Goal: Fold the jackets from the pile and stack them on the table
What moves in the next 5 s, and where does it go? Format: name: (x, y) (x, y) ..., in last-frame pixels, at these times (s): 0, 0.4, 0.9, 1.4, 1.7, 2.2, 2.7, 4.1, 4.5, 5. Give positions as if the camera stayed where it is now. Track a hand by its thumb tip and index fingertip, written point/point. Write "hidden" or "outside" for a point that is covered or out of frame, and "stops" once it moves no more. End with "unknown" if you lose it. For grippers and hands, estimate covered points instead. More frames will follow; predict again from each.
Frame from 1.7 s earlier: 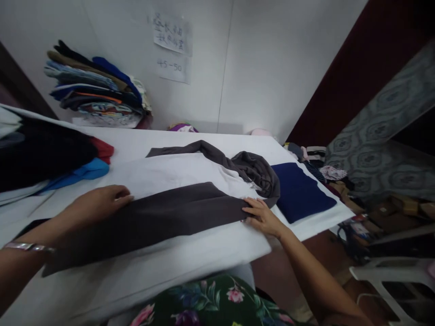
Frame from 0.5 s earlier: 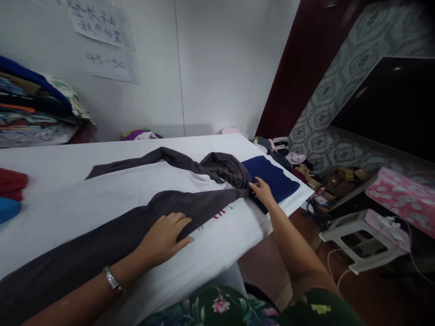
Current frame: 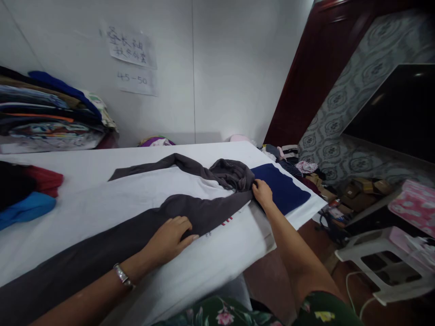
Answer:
gray and white hooded jacket: (163, 197) (166, 197) (169, 199) (172, 200) (170, 197) (163, 203) (162, 204) (168, 200) (166, 193) (170, 193)
left hand: (195, 236)/(191, 233) (186, 233)/(187, 217) (184, 235)/(189, 217) (186, 233)/(188, 217) (163, 218)/(161, 208) (157, 207)/(154, 209) (105, 252)/(98, 236) (121, 174)/(113, 176) (175, 215)/(177, 202) (175, 221)/(178, 204)
right hand: (254, 185)/(253, 181) (245, 165)/(247, 163) (261, 163)/(263, 164) (267, 167)/(270, 167) (238, 178)/(235, 176) (229, 201)/(225, 201) (181, 234)/(174, 215) (178, 225)/(177, 209) (179, 225)/(177, 207) (259, 192)/(255, 187)

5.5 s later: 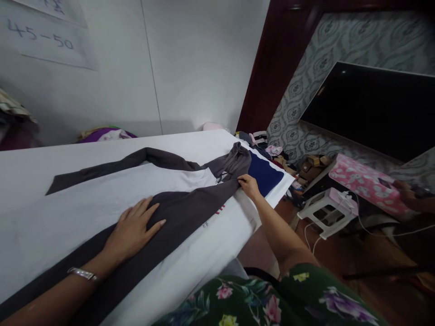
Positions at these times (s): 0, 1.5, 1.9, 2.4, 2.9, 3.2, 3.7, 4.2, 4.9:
gray and white hooded jacket: (148, 197) (147, 198) (146, 199) (147, 199) (150, 198) (149, 198) (145, 203) (133, 218) (133, 220)
left hand: (163, 220)/(159, 205) (171, 214)/(167, 223) (181, 229)/(177, 234) (184, 227)/(180, 222) (165, 195)/(165, 196) (162, 195)/(162, 194) (166, 224)/(162, 209) (110, 289)/(103, 264) outside
right hand: (239, 181)/(235, 180) (233, 177)/(235, 182) (242, 183)/(241, 182) (242, 188)/(242, 187) (239, 184)/(241, 185) (242, 183)/(246, 182) (204, 212)/(202, 197) (182, 225)/(176, 208) (183, 227)/(177, 212)

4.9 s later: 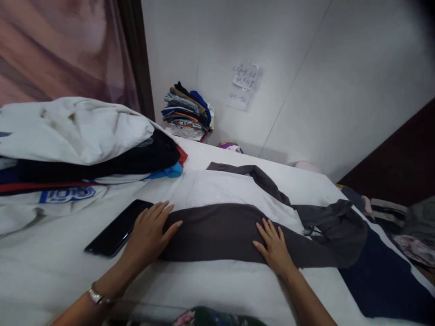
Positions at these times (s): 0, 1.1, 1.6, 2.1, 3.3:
gray and white hooded jacket: (235, 206) (231, 206) (234, 206) (239, 229) (267, 232)
left hand: (180, 222)/(176, 207) (203, 172)/(202, 171) (195, 181)/(195, 181) (191, 220)/(194, 215) (280, 209)/(275, 192)
right hand: (255, 241)/(255, 223) (256, 168)/(253, 165) (305, 180)/(302, 178) (296, 244)/(298, 223) (294, 277)/(287, 253)

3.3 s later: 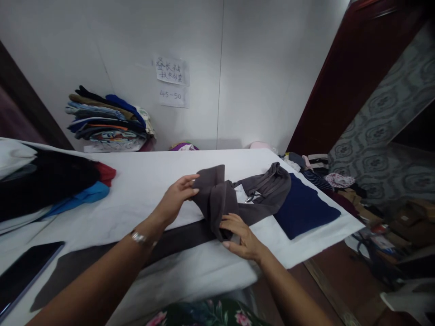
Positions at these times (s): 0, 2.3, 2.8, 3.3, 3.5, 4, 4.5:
gray and white hooded jacket: (194, 217) (184, 222) (185, 219) (183, 218) (184, 218) (183, 219) (180, 217)
right hand: (224, 244)/(217, 228) (248, 182)/(242, 176) (254, 179)/(252, 178) (249, 175)/(246, 172) (232, 184)/(230, 180) (220, 192)/(219, 186) (215, 196)/(214, 191)

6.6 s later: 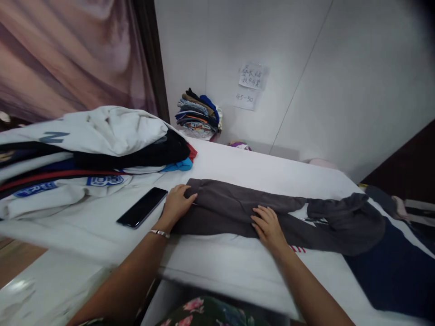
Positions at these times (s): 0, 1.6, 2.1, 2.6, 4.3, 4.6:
gray and white hooded jacket: (248, 212) (247, 211) (242, 209) (235, 207) hidden (240, 205)
left hand: (195, 192)/(191, 187) (193, 171)/(190, 171) unknown

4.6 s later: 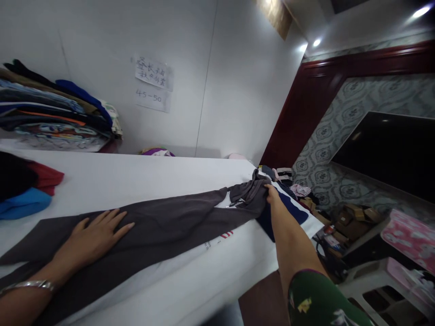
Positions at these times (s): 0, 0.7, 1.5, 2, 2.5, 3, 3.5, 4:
gray and white hooded jacket: (167, 226) (158, 229) (155, 231) (150, 231) (149, 234) (145, 234) (147, 231) (143, 237)
left hand: (109, 233)/(130, 226) (130, 225)/(128, 212) (182, 192)/(179, 195) (168, 196)/(168, 204) unknown
right hand: (262, 181)/(261, 180) (202, 241)/(193, 223) (230, 232)/(230, 216) (227, 235)/(226, 217) (225, 233)/(225, 216) (228, 223)/(226, 211) (219, 204)/(219, 196) (202, 199)/(204, 189)

